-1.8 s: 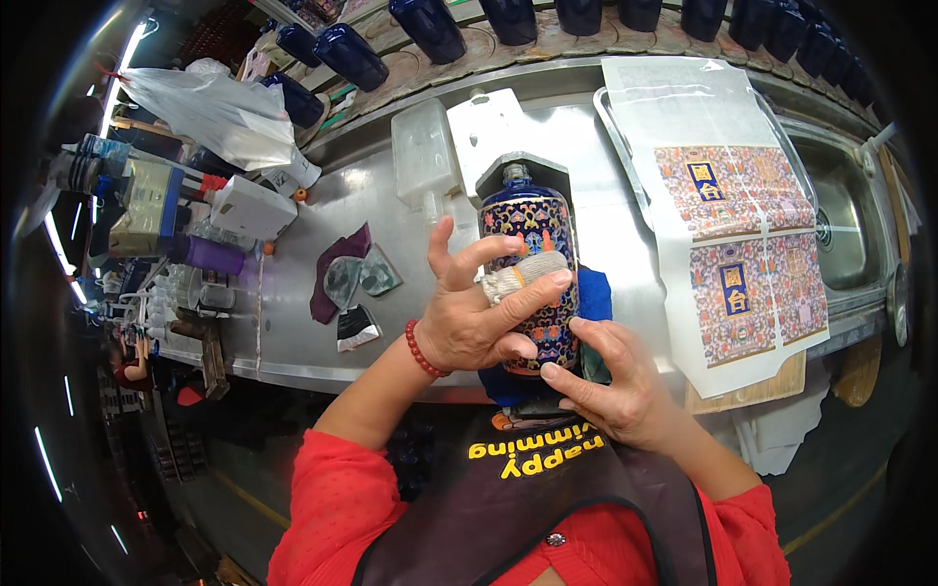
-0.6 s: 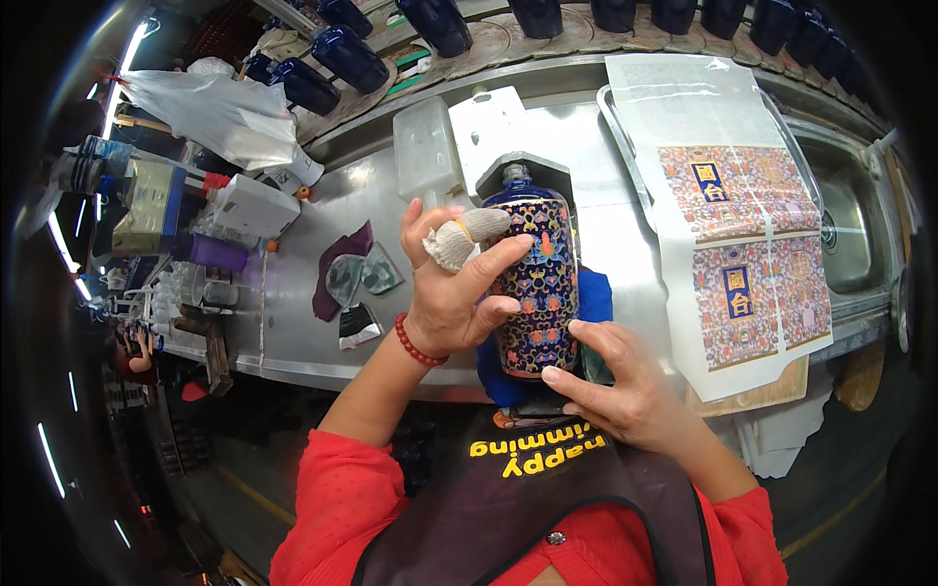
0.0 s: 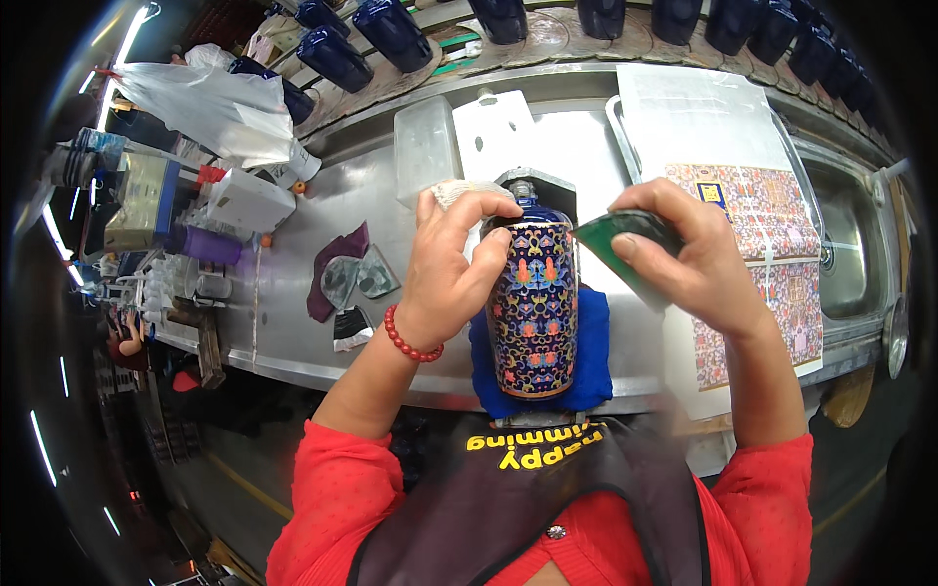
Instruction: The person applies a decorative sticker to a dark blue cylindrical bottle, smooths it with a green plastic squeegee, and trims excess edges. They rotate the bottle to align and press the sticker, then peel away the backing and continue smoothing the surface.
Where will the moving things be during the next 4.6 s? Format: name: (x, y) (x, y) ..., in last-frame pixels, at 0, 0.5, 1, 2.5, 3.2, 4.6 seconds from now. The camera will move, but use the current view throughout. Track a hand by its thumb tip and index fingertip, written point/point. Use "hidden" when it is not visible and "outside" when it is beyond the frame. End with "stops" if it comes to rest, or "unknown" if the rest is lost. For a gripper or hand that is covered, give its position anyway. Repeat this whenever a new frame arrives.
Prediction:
green plastic squeegee: (623, 246) (613, 230) (602, 215) (594, 215) (589, 216) (576, 234)
left hand: (499, 238)/(513, 215) (504, 240)/(525, 226) (492, 238)/(517, 224) (497, 238)/(505, 228) (502, 239)/(506, 225) (479, 266)/(513, 247)

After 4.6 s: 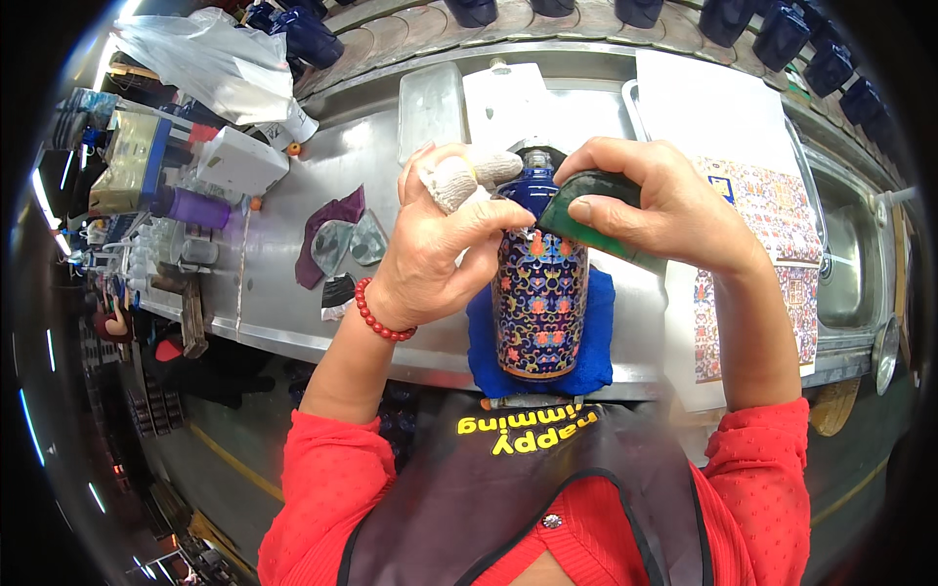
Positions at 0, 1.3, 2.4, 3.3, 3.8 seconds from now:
green plastic squeegee: (592, 211) (611, 213) (616, 217) stops
left hand: (486, 236)/(527, 218) (491, 237)/(528, 225) (506, 247)/(542, 237) (512, 243)/(538, 235) (477, 233)/(491, 198)
right hand: (576, 211)/(565, 186) (598, 211)/(586, 181) (608, 216)/(594, 186) (607, 215)/(596, 186) (612, 213)/(602, 186)

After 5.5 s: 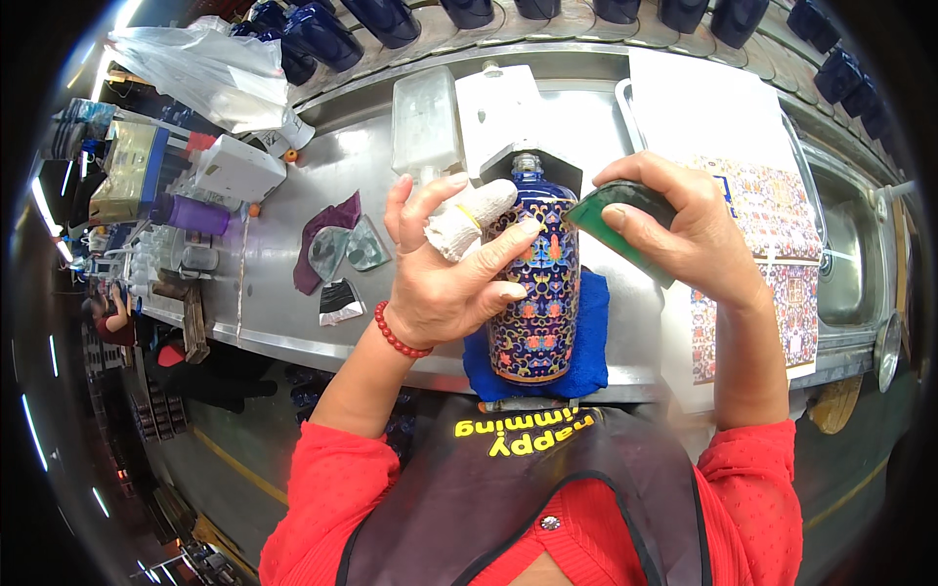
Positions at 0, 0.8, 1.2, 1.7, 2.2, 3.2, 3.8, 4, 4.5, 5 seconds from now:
green plastic squeegee: (621, 223) (653, 239) (694, 291) (726, 332) (765, 342) (765, 343) (762, 342) (762, 342) (759, 337) (754, 341)
left hand: (528, 291)/(524, 225) (521, 280)/(516, 212) (525, 316)/(522, 239) (521, 327)/(516, 256) (522, 282)/(513, 240) (526, 280)/(518, 237) (488, 234)/(503, 191) (493, 225)/(509, 197) (497, 218)/(507, 196) (501, 213)/(505, 201)
right hand: (610, 215)/(604, 188) (652, 235)/(646, 201) (691, 289)/(692, 256) (729, 324)/(735, 295) (768, 334)/(773, 308) (771, 334)/(777, 310) (768, 334)/(774, 309) (767, 336)/(773, 310) (763, 329)/(770, 304) (758, 333)/(765, 307)

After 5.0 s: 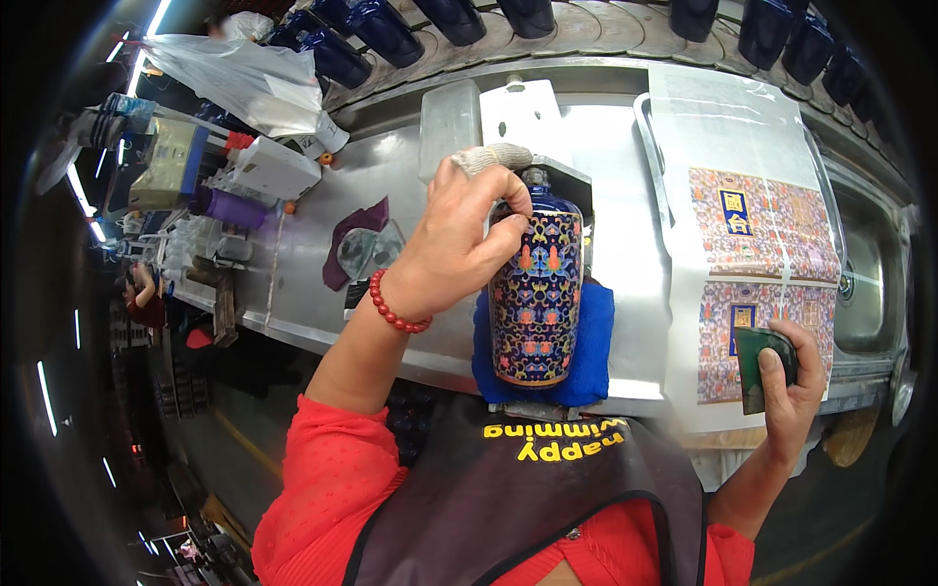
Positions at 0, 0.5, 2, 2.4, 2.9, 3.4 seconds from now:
green plastic squeegee: (761, 363) (746, 339) (596, 214) (584, 206) (567, 187) (565, 186)
left hand: (509, 224)/(514, 213) (506, 226)/(508, 218) (529, 232)/(535, 217) (529, 232)/(535, 217) (529, 232)/(536, 214) (523, 234)/(527, 225)
right hand: (765, 355)/(775, 328) (750, 327)/(755, 297) (601, 260)/(560, 235) (597, 262)/(561, 238) (599, 249)/(571, 229) (597, 261)/(566, 229)

